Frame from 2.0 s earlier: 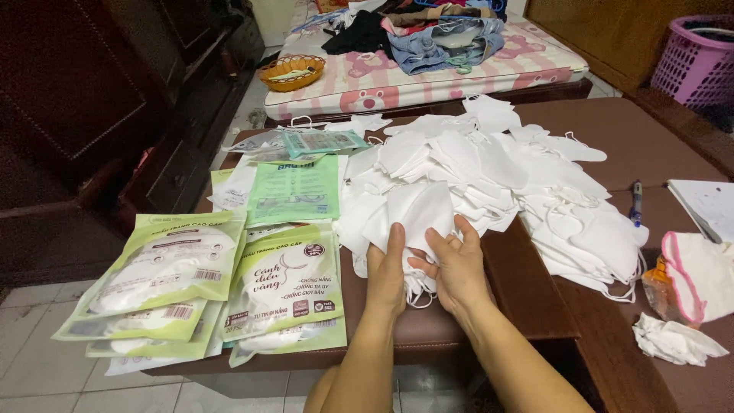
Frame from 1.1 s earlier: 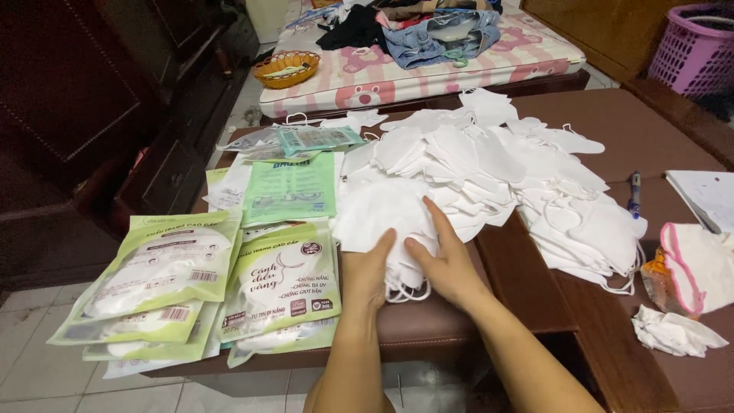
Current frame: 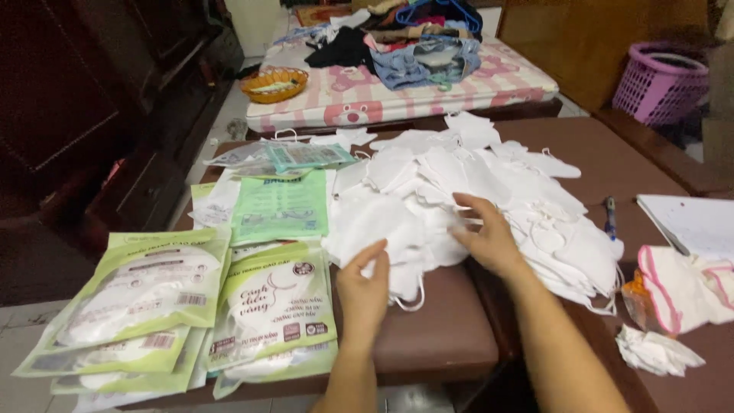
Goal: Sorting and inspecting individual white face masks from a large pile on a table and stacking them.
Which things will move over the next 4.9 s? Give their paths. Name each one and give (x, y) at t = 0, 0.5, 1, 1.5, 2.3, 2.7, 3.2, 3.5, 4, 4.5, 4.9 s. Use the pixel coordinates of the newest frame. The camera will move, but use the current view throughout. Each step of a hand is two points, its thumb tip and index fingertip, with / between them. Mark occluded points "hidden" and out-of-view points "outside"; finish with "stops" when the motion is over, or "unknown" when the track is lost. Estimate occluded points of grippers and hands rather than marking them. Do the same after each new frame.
stack of white face masks: (376, 243) (342, 239) (332, 236) (373, 256) (336, 245) (375, 253) (319, 233) (296, 239) (308, 237) stops
white face mask: hidden (518, 185) (516, 200) (399, 280) (344, 248) hidden hidden hidden hidden hidden hidden
white face mask: hidden hidden hidden hidden (414, 232) (459, 256) (343, 238) hidden hidden hidden hidden
left hand: (389, 254)/(387, 242) (340, 245)/(339, 235) (332, 245)/(331, 237) (379, 257)/(382, 257) (320, 242)/(330, 248) (362, 239)/(379, 253) (322, 232)/(299, 244) (287, 247)/(272, 242) (298, 246)/(282, 239) stops
right hand: (447, 237)/(449, 206) (501, 204)/(493, 185) (531, 194)/(517, 185) (396, 221)/(389, 224) (426, 233)/(429, 229) (503, 259)/(505, 254) (431, 258)/(432, 251) (387, 289)/(405, 247) (400, 279)/(399, 266) stops

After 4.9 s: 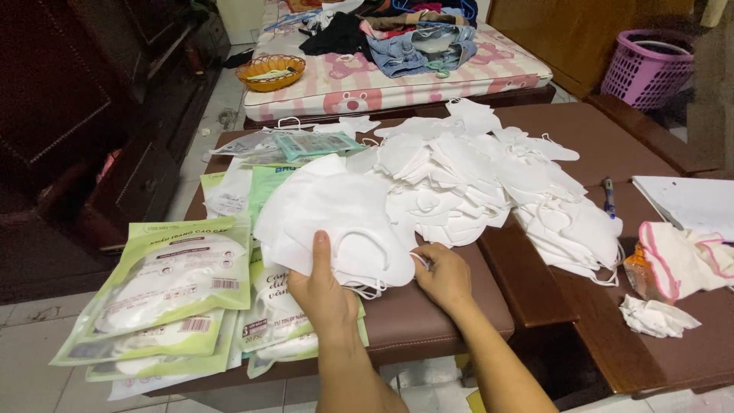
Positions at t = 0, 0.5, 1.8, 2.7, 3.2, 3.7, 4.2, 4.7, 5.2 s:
stack of white face masks: (329, 226) (330, 224) (331, 226) (357, 229) (318, 231) (322, 230) (340, 231) (359, 236) (338, 229)
white face mask: (403, 232) (405, 234) (403, 233) (379, 239) (335, 236) hidden hidden hidden hidden
white face mask: hidden hidden hidden hidden (378, 226) (383, 228) (451, 195) (379, 236) hidden
left hand: (320, 230)/(304, 226) (321, 228)/(303, 223) (326, 238)/(307, 227) (363, 227)/(341, 223) (307, 239)/(287, 229) (312, 239)/(292, 227) (342, 235)/(325, 232) (364, 232)/(348, 229) (332, 235)/(317, 224)
right hand: (411, 260)/(412, 253) (413, 259)/(416, 250) (399, 243)/(409, 213) (405, 220)/(402, 225) (379, 237)/(389, 199) (386, 233)/(392, 225) (461, 188)/(464, 179) (422, 207)/(421, 207) (386, 225)/(385, 216)

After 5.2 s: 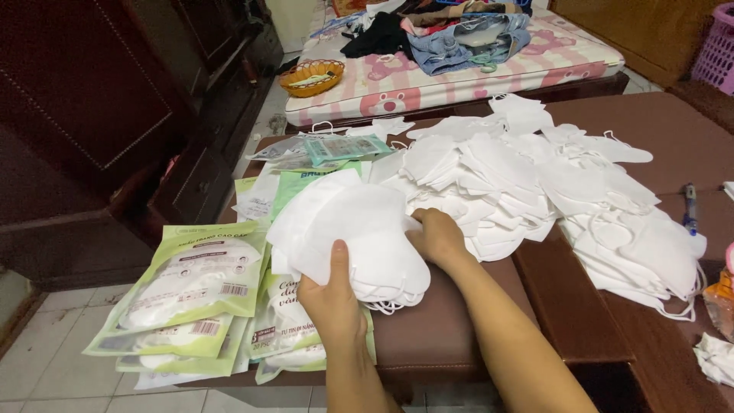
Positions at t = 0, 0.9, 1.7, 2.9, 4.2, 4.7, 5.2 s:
stack of white face masks: (346, 237) (438, 262) (364, 248) (390, 253) (392, 257) (413, 263) (413, 261)
white face mask: (411, 220) (462, 256) (369, 246) hidden hidden hidden hidden
white face mask: hidden hidden (436, 236) (420, 222) hidden hidden hidden
white face mask: hidden hidden hidden hidden (473, 215) (419, 258) hidden
left hand: (338, 244)/(327, 232) (427, 245)/(422, 238) (345, 251)/(325, 239) (348, 238)/(362, 230) (372, 260)/(386, 242) (407, 245)/(403, 247) (405, 240)/(405, 246)
right hand: (411, 232)/(413, 222) (504, 238)/(503, 235) (445, 252)/(454, 229) (453, 231)/(447, 232) (525, 195)/(522, 189) (467, 222)/(465, 217) (474, 246)/(486, 230)

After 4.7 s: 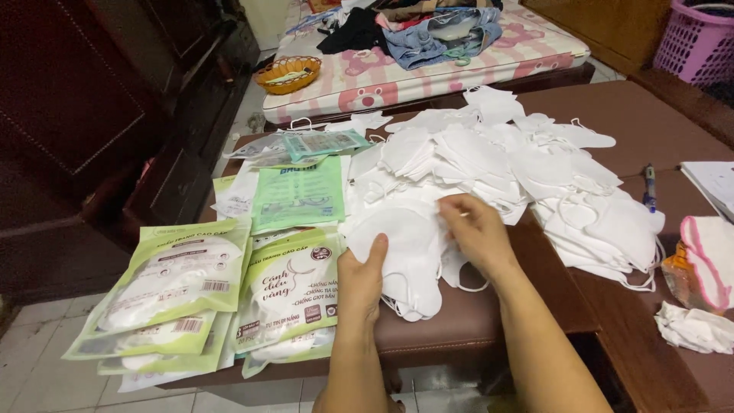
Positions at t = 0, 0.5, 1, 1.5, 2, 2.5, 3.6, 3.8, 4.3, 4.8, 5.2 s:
stack of white face masks: (392, 252) (392, 250) (389, 249) (361, 242) (346, 241) (358, 250) (364, 244) stops
white face mask: (454, 252) (453, 242) (463, 206) (371, 236) hidden hidden hidden hidden hidden hidden hidden
white face mask: hidden hidden hidden hidden (420, 238) (440, 200) (375, 233) hidden hidden hidden hidden
white face mask: hidden hidden hidden hidden hidden hidden (535, 177) (535, 170) (485, 191) (500, 194) (500, 194)
white face mask: hidden hidden hidden hidden hidden hidden hidden hidden (454, 220) (443, 290) (441, 289)
left hand: (385, 235)/(383, 237) (383, 230)/(385, 236) (373, 225)/(375, 229) (327, 232)/(317, 237) (322, 237)/(282, 229) (336, 252)/(351, 239) (343, 236)/(340, 228) (340, 236)/(344, 226) (342, 234)/(350, 227) (335, 236)/(339, 231) (336, 235)/(338, 230)
right hand: (444, 210)/(442, 205) (452, 234)/(463, 218) (486, 199)/(494, 193) (441, 217)/(444, 213) (422, 245)/(434, 228) (480, 193)/(480, 187) (525, 197)/(536, 171) (528, 192)/(537, 187) (501, 190)/(505, 151) (478, 218)/(476, 202) (433, 299)/(423, 248)

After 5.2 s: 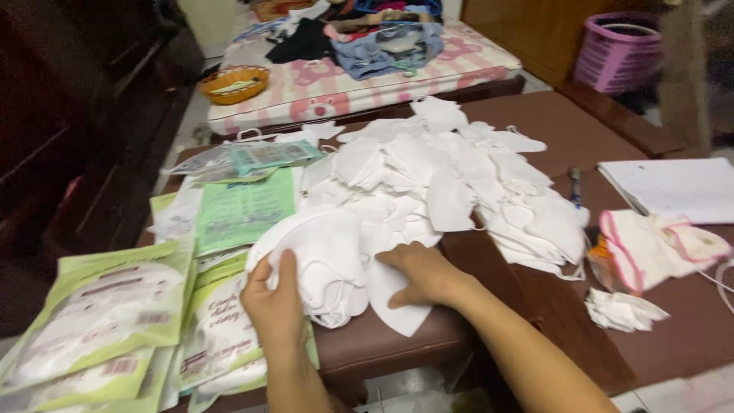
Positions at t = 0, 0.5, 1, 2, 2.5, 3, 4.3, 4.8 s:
stack of white face masks: (315, 258) (311, 255) (349, 275) (352, 260) (318, 247) (306, 249) (309, 249) (331, 255)
white face mask: (398, 296) (415, 270) (357, 246) hidden hidden hidden hidden hidden
white face mask: hidden hidden hidden (392, 237) (348, 253) hidden hidden hidden
white face mask: hidden hidden hidden hidden hidden (392, 266) (327, 251) hidden
white face mask: hidden hidden hidden hidden hidden hidden (390, 256) (360, 241)
left hand: (288, 252)/(289, 246) (288, 251)/(286, 244) (315, 250)/(329, 238) (337, 245)/(345, 249) (294, 250)/(282, 237) (276, 259)/(248, 236) (287, 258)/(286, 245) (296, 254)/(306, 242)
right hand: (391, 307)/(379, 256) (413, 254)/(426, 250) (373, 232)/(372, 234) (411, 217)/(405, 208) (401, 229)/(399, 227) (405, 237)/(405, 227) (406, 244)/(410, 237) (391, 229)/(392, 227)

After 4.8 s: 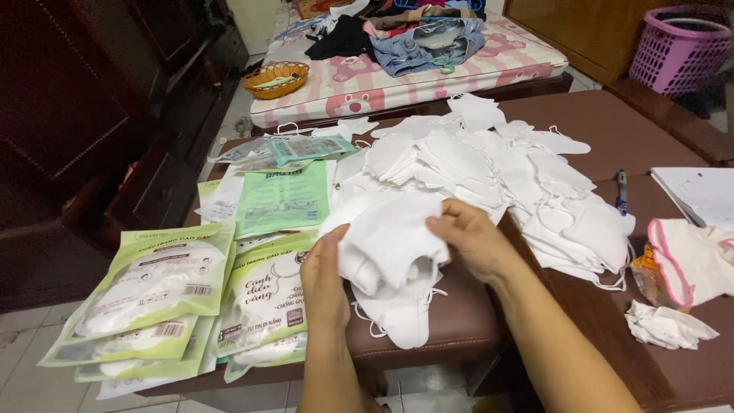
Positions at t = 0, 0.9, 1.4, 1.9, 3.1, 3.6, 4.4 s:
stack of white face masks: (367, 243) (328, 231) (344, 240) (387, 253) (380, 248) (328, 234) (362, 251)
white face mask: (396, 232) (337, 231) hidden hidden hidden hidden hidden
white face mask: hidden (408, 259) (431, 196) (404, 246) (384, 245) hidden hidden
white face mask: hidden hidden hidden hidden hidden (402, 262) (452, 225)
left hand: (334, 239)/(344, 229) (307, 243)/(300, 236) (324, 247)/(327, 232) (356, 235)/(366, 233) (359, 233)/(361, 231) (307, 236)/(296, 231) (338, 246)/(339, 228)
right hand: (427, 222)/(428, 220) (424, 257)/(428, 244) (464, 207)/(468, 208) (438, 237)/(440, 233) (414, 226)/(409, 231) (413, 269)/(421, 242) (474, 210)/(473, 203)

